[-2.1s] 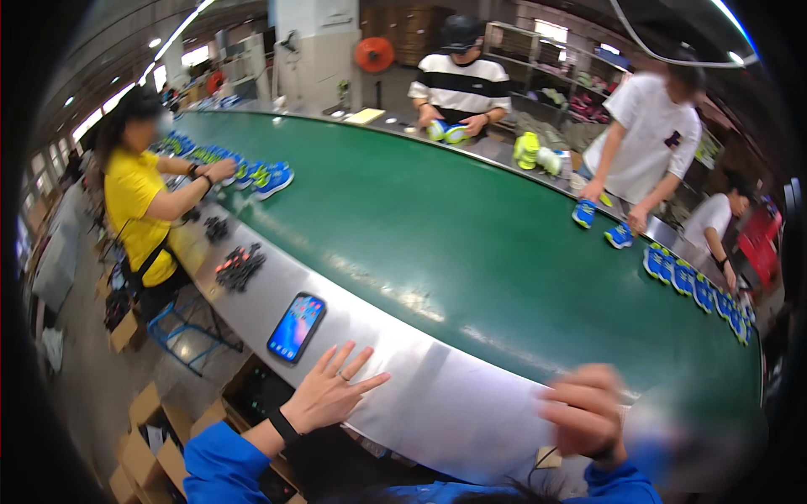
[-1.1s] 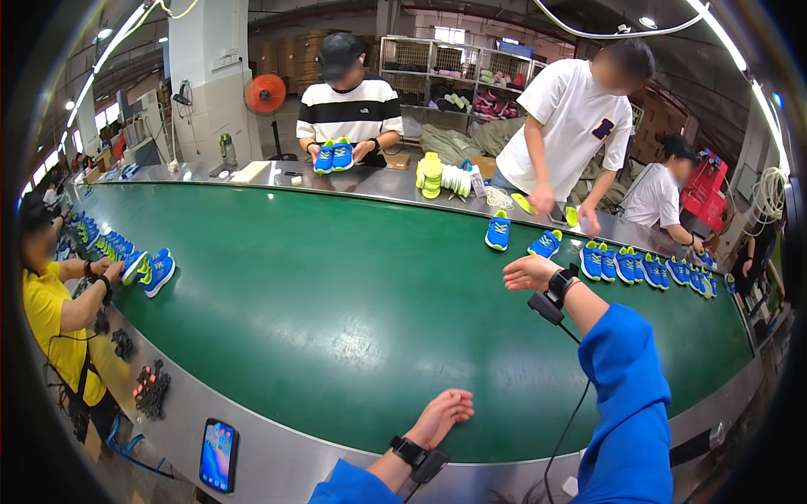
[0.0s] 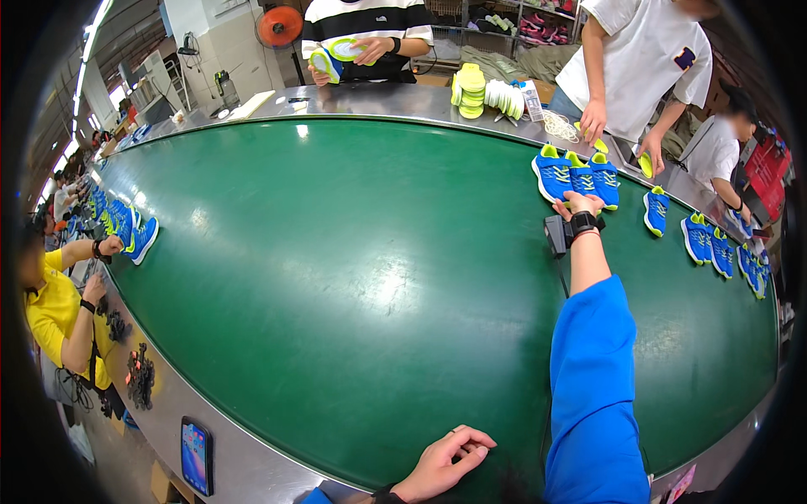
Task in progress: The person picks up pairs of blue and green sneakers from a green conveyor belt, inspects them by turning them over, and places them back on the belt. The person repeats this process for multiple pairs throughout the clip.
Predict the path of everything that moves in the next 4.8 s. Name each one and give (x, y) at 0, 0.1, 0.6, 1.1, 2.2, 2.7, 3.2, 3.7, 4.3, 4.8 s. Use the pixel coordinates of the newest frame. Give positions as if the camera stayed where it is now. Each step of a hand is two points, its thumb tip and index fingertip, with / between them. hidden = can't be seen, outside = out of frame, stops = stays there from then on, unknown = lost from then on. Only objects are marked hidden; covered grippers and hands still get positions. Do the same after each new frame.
blue and green sneaker: (551, 175) (550, 178) (511, 236) outside outside outside outside outside outside (246, 457)
blue and green sneaker: (580, 178) (578, 179) (548, 216) outside outside outside outside outside outside outside
left hand: (483, 450)/(487, 446) (483, 450)/(485, 447) (476, 421)/(479, 419) outside/(331, 502) outside outside outside outside outside outside/(286, 501)
right hand: (562, 193)/(585, 194) (564, 197)/(587, 197) (541, 253)/(553, 237) outside outside outside outside outside unknown

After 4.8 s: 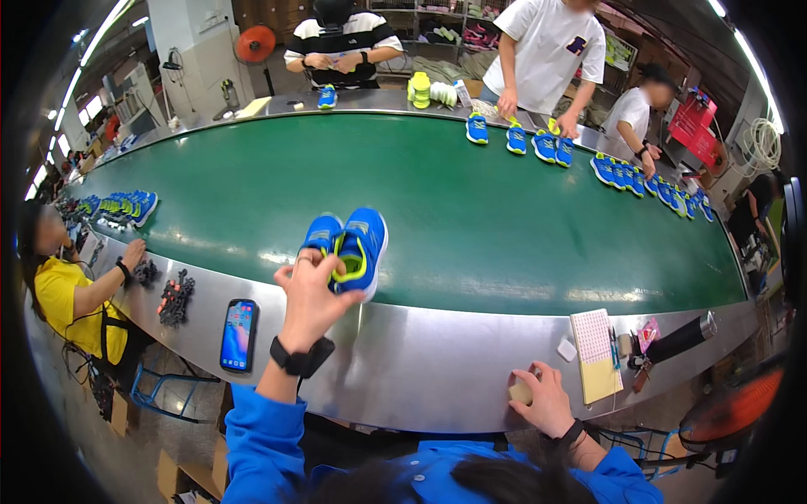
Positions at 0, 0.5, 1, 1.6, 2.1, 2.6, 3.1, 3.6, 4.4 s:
blue and green sneaker: (320, 239) (297, 238) stops
blue and green sneaker: (361, 252) (323, 240) stops
small beige rubber block: (520, 393) hidden hidden hidden hidden hidden hidden hidden (559, 373)
left hand: (358, 297)/(340, 273) (368, 313)/(361, 297) (370, 308)/(369, 298) (312, 294)/(318, 282) unknown
right hand: (516, 403)/(518, 375) (535, 379)/(532, 356) (406, 403)/(391, 382) (378, 397)/(368, 390) (659, 417)/(654, 448) unknown

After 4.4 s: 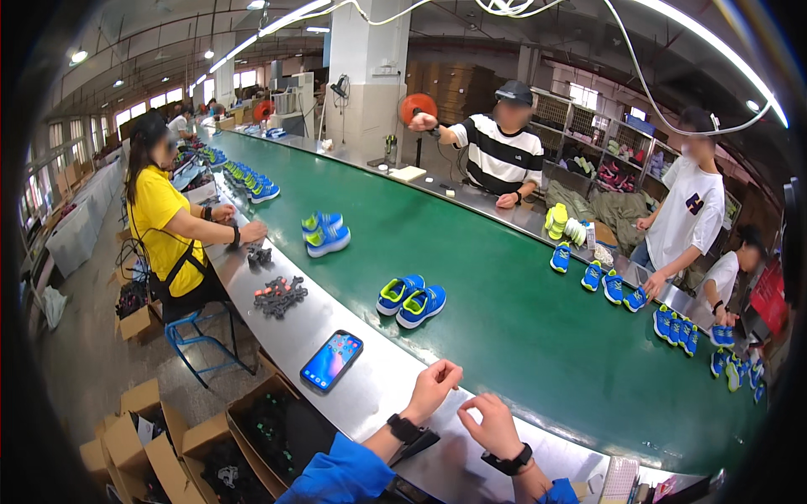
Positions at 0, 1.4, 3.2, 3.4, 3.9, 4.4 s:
blue and green sneaker: (613, 287) (613, 287) (613, 287) (613, 287) (613, 287) (592, 248)
blue and green sneaker: (637, 299) (637, 299) (637, 299) (637, 299) (637, 299) (607, 246)
left hand: (460, 369)/(459, 376) (386, 361)/(375, 352) (467, 378)/(464, 378) (472, 380)/(469, 382) (494, 367)/(493, 371) (496, 372)/(496, 377)
right hand: (461, 413)/(466, 411) (470, 398)/(468, 400) (480, 392)/(476, 393) (597, 308)/(593, 313) (608, 294)/(611, 286) (588, 289)/(601, 288)

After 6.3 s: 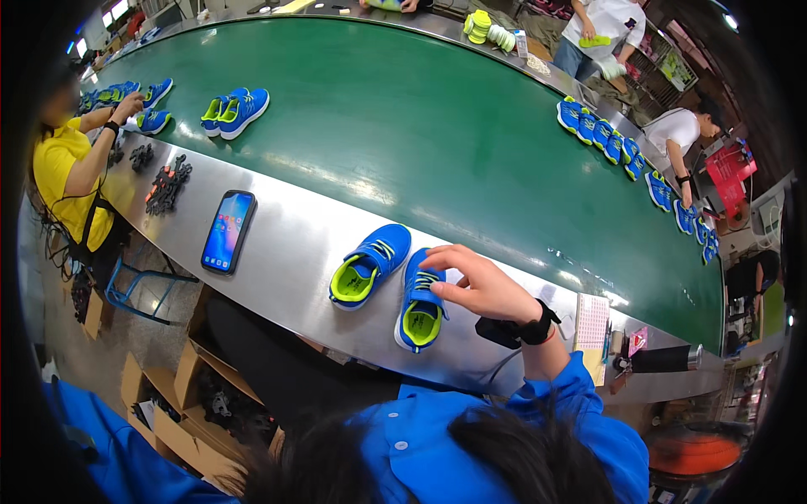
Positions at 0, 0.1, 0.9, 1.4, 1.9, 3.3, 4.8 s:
blue and green sneaker: (369, 265) (369, 265) (369, 265) (379, 277) (378, 274) (400, 265) (312, 98)
blue and green sneaker: (421, 302) (416, 301) (429, 286) (433, 274) (453, 276) (445, 274) (353, 105)
right hand: (433, 286)/(425, 266) (426, 297)/(418, 275) (434, 304)/(455, 270) (441, 296)/(437, 281) (464, 297)/(467, 256) (467, 299)/(463, 294) (473, 285)/(465, 285)

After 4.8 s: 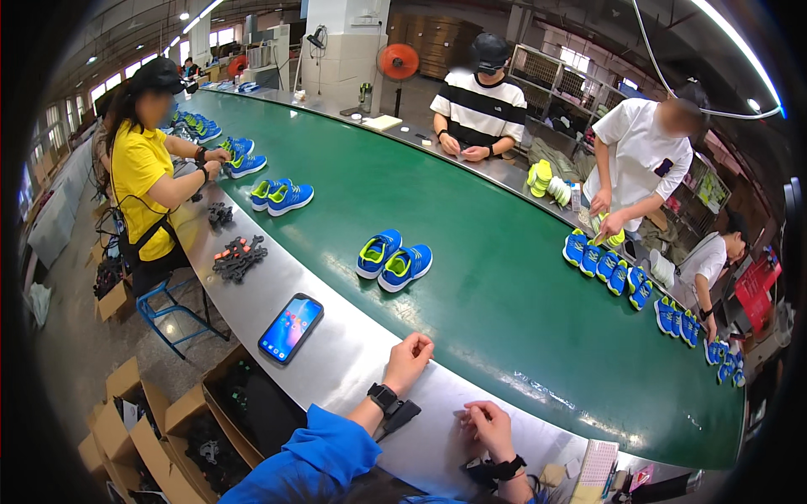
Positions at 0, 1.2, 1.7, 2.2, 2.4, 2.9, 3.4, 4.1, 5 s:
left hand: (430, 345)/(430, 348) (455, 375)/(459, 365) (485, 454)/(497, 450) (458, 331)/(467, 337) (469, 341)/(475, 346) (471, 344)/(473, 348) (469, 343)/(472, 346) (457, 335)/(461, 339) (465, 347)/(463, 347)
right hand: (472, 409)/(465, 409) (448, 295)/(441, 293) (504, 329)/(501, 327) (486, 348)/(477, 347) (477, 351)/(468, 353) stops

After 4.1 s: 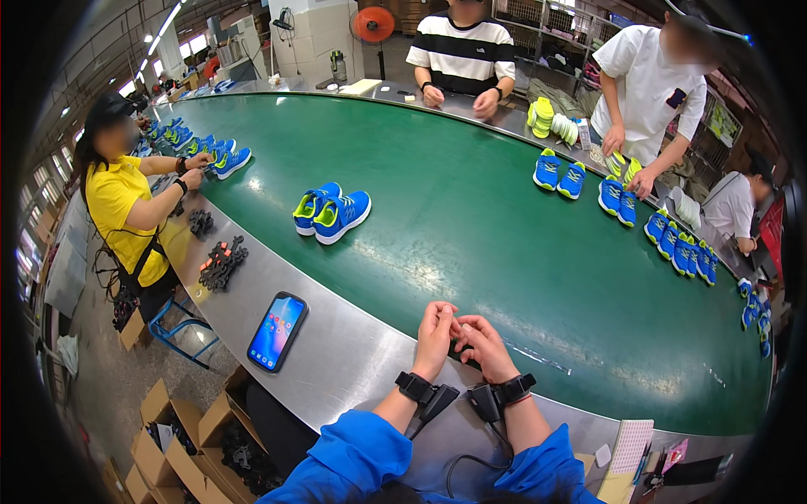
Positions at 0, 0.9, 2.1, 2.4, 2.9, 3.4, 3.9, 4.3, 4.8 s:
left hand: (447, 306)/(453, 309) (458, 319)/(457, 318) stops

